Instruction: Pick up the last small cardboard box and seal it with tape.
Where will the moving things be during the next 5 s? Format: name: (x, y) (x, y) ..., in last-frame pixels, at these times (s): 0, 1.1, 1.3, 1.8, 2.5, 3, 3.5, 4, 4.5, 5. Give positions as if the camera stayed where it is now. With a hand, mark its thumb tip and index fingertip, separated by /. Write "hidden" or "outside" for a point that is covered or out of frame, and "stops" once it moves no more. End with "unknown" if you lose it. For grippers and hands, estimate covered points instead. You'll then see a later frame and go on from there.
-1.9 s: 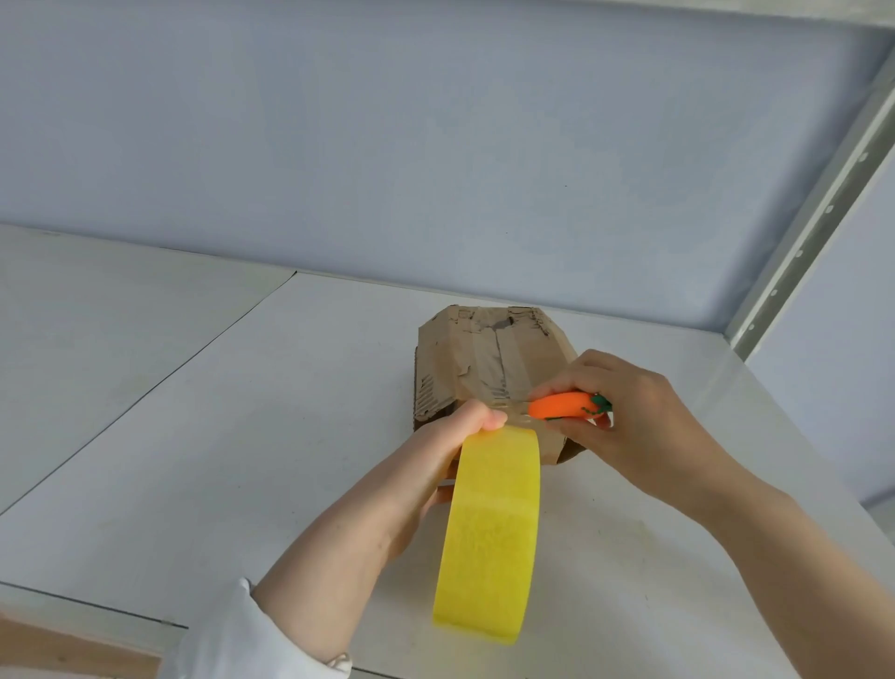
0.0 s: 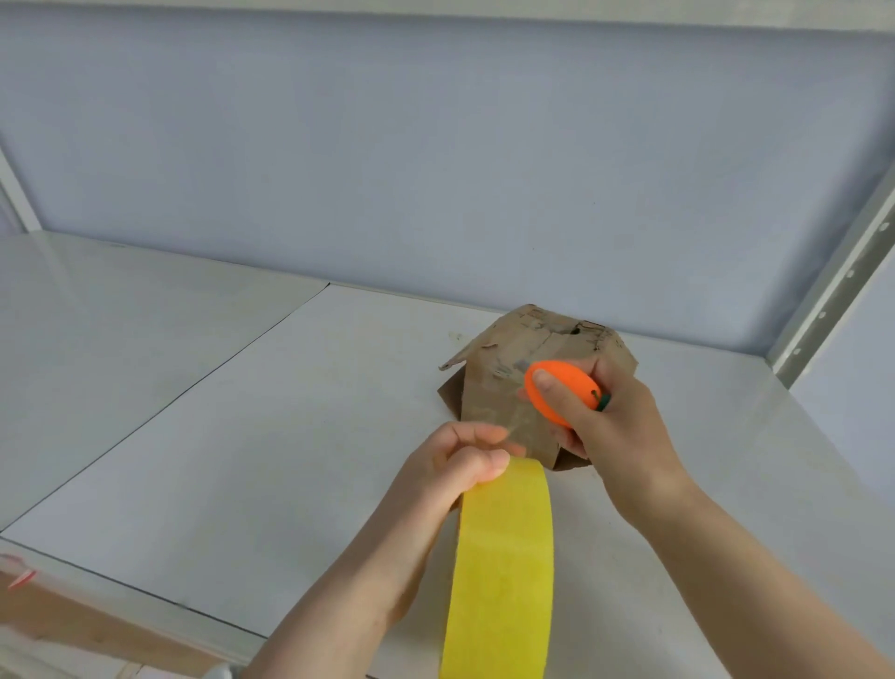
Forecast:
small brown cardboard box: (524, 367) (524, 367) (524, 367) (524, 367) (599, 426) (603, 451) (603, 461) (606, 456) (599, 460) (596, 461)
yellow packing tape roll: (499, 574) (414, 497) (297, 439) (278, 396) (343, 374) stops
orange carrot-shaped box cutter: (564, 391) (484, 352) (390, 350) (404, 397) stops
left hand: (509, 472)/(503, 450) (434, 429)/(433, 457) (306, 375)/(314, 401) (303, 300)/(312, 315) (569, 376)/(558, 333) (592, 350)/(588, 323) (590, 363)/(582, 332) (603, 362)/(595, 316) (587, 356)/(574, 331) (552, 393)/(492, 345)
right hand: (533, 371)/(541, 375) (442, 330)/(461, 335) (349, 312)/(355, 350) (457, 370)/(483, 339) (676, 437)/(633, 410) (602, 361)/(609, 326) (603, 369)/(604, 331) (615, 367)/(628, 324) (607, 367)/(617, 334) (640, 400)/(653, 458)

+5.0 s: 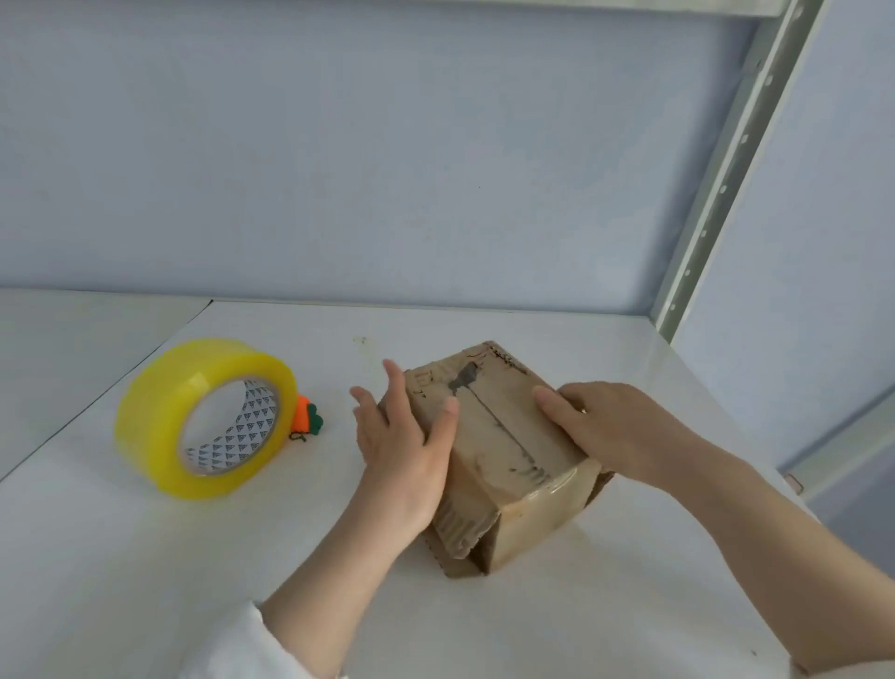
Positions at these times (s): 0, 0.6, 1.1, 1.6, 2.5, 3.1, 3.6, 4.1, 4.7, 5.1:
small brown cardboard box: (501, 451) (470, 450) stops
yellow packing tape roll: (207, 417) (207, 417) (38, 505) (44, 508) (437, 541) outside (590, 577) (581, 446) (501, 338) (505, 336)
orange carrot-shaped box cutter: (303, 416) (303, 416) (250, 385) (193, 362) (541, 335) (626, 484) (634, 495) (644, 507) stops
left hand: (448, 391)/(384, 349) (369, 312)/(370, 318) (94, 410)/(63, 390) (61, 405)/(77, 392) (479, 365)/(459, 402) (508, 482)/(512, 508) (583, 364)/(566, 346) (526, 261)/(518, 267) (473, 318)/(466, 317) (474, 337)/(475, 346)
right hand: (534, 383)/(555, 435) (559, 375)/(587, 349) (168, 369)/(224, 365) (56, 384)/(22, 340) (532, 328)/(506, 336) (629, 465)/(646, 475) (558, 645)/(515, 580) (574, 445)/(524, 426) (489, 268)/(491, 328) (465, 224)/(502, 293)

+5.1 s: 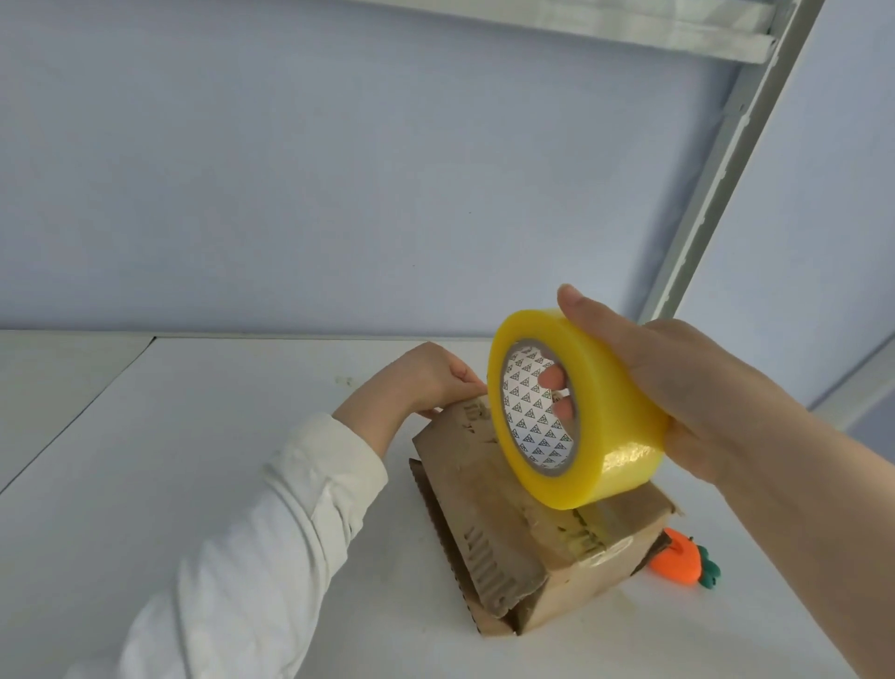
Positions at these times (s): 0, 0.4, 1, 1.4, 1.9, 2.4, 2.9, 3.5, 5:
small brown cardboard box: (531, 525) (531, 525) (513, 508) (546, 502) (541, 526) (502, 438) (467, 428) (460, 440) (455, 474)
yellow packing tape roll: (576, 409) (572, 403) (679, 507) outside (766, 599) (530, 281) (595, 393) (611, 465) (585, 497)
left hand: (487, 381)/(487, 389) (495, 387)/(487, 410) (499, 378)/(486, 411) (520, 376)/(515, 377) (534, 481)/(534, 423) (500, 415)/(479, 298) (480, 385)/(442, 294) (470, 324)/(471, 313) (468, 539)/(455, 361)
right hand: (550, 291)/(550, 350) (550, 279)/(550, 339) (743, 456)/(627, 508) outside (766, 506)/(664, 510) (531, 210)/(495, 275) (633, 268)/(556, 364) (650, 371)/(561, 429) (561, 358)/(549, 461)

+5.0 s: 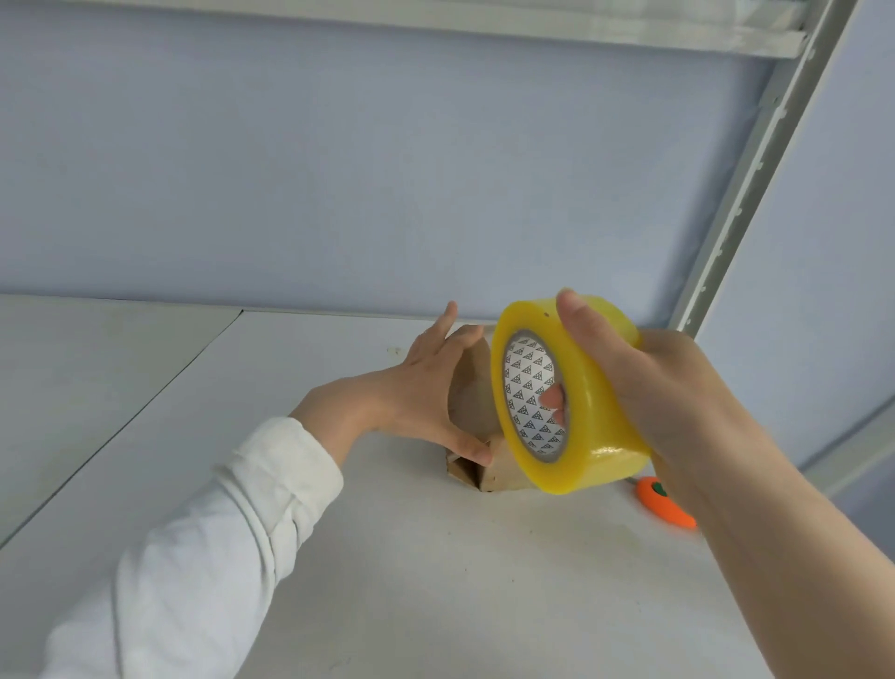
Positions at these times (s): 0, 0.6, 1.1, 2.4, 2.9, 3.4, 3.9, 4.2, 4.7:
small brown cardboard box: (482, 413) (491, 413) (536, 396) (503, 364) stops
yellow packing tape roll: (571, 395) (572, 422) (569, 517) (541, 483) (525, 492) (543, 501) (544, 498) stops
orange carrot-shaped box cutter: (667, 503) (667, 503) (667, 503) hidden (667, 499) (547, 372) (546, 378) (556, 370) (547, 383)
left hand: (490, 462)/(486, 323) (503, 452)/(489, 326) (513, 448)/(515, 343) (488, 378)/(488, 412) (511, 403)/(519, 426) (523, 401)/(529, 408) (506, 398)/(516, 412) (501, 400)/(506, 415) (502, 398)/(510, 408)
right hand: (554, 288)/(547, 373) (546, 337)/(541, 402) (551, 451)/(543, 496) (521, 381)/(498, 417) (653, 488)/(665, 471) (525, 381)/(512, 364) (525, 385)/(509, 370) (534, 382)/(517, 369) (531, 388)/(513, 376)

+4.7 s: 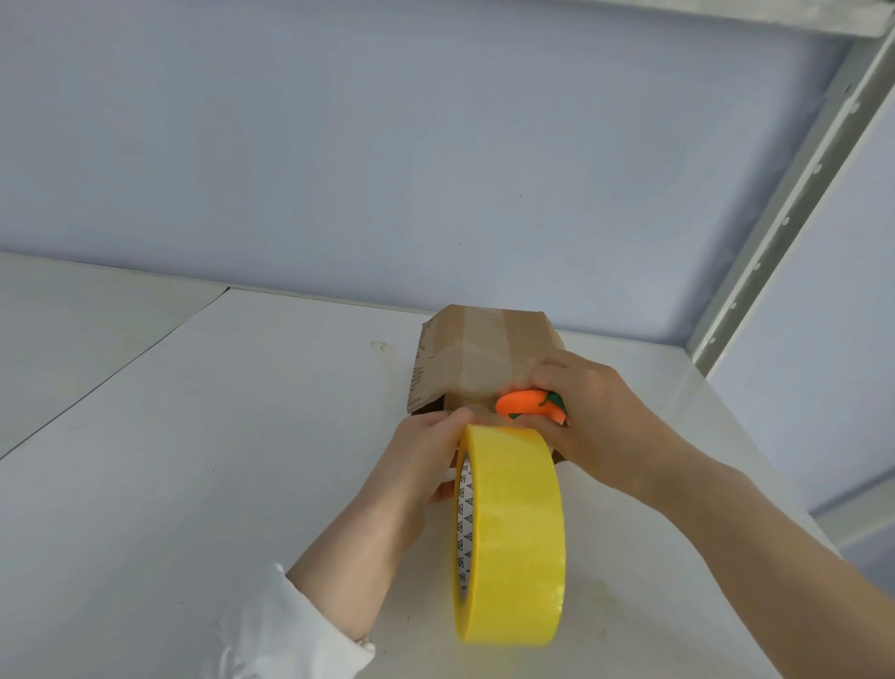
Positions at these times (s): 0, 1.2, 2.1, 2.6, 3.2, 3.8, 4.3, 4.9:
small brown cardboard box: (478, 367) (478, 367) (478, 367) (478, 367) (478, 367) (478, 367) (512, 408) (483, 450)
yellow packing tape roll: (510, 533) (511, 534) (482, 605) (250, 536) (205, 472) (200, 407) (241, 382) (241, 382)
orange carrot-shaped box cutter: (530, 406) (505, 357) (514, 380) (293, 361) (246, 330) (319, 365) stops
left hand: (479, 416)/(487, 429) (480, 417)/(485, 429) (460, 446)/(478, 468) (247, 391)/(253, 409) (182, 349)/(175, 326) (216, 337)/(244, 333) (552, 421)/(534, 329) (518, 477)/(502, 420)
right hand: (512, 409)/(493, 393) (474, 397)/(477, 346) (499, 387)/(482, 354) (221, 365)/(220, 346) (157, 308)/(171, 294) (394, 392)/(427, 328) (576, 379)/(565, 356) (505, 410)/(520, 427)

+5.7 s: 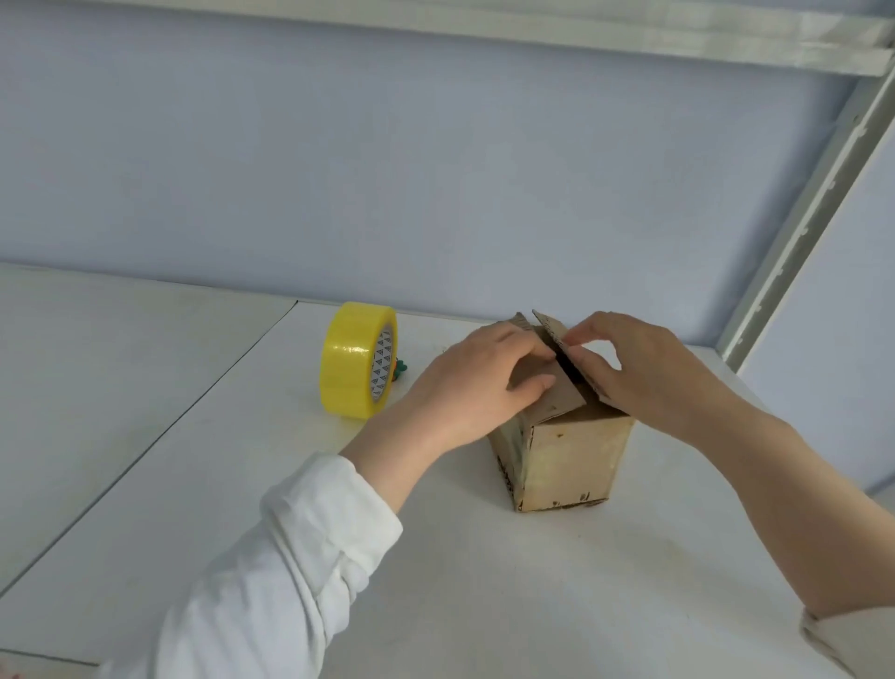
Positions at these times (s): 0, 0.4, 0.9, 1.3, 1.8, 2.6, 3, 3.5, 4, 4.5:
small brown cardboard box: (559, 427) (541, 416) (555, 420) stops
yellow packing tape roll: (359, 360) (359, 360) (339, 398) (300, 447) (323, 452) (547, 417) (592, 486) (609, 321) (579, 294) (630, 223)
orange carrot-shaped box cutter: (399, 370) (399, 370) (399, 370) (352, 347) (350, 331) (706, 323) (628, 479) (644, 487) stops
left hand: (550, 369)/(553, 348) (447, 304)/(454, 290) (352, 327)/(351, 315) (304, 385)/(313, 350) (323, 347)/(310, 375) (529, 248)/(528, 275) (568, 301)/(568, 336) (538, 197)/(530, 211) (545, 242)/(541, 256) (570, 215)/(573, 220)
right hand: (568, 345)/(558, 341) (544, 329)/(541, 321) (390, 262)/(398, 250) (325, 346)/(343, 350) (323, 335)/(334, 329) (720, 304)/(721, 306) (634, 458)/(646, 442) (667, 279)/(596, 314) (554, 321)/(612, 272) (636, 204)/(670, 180)

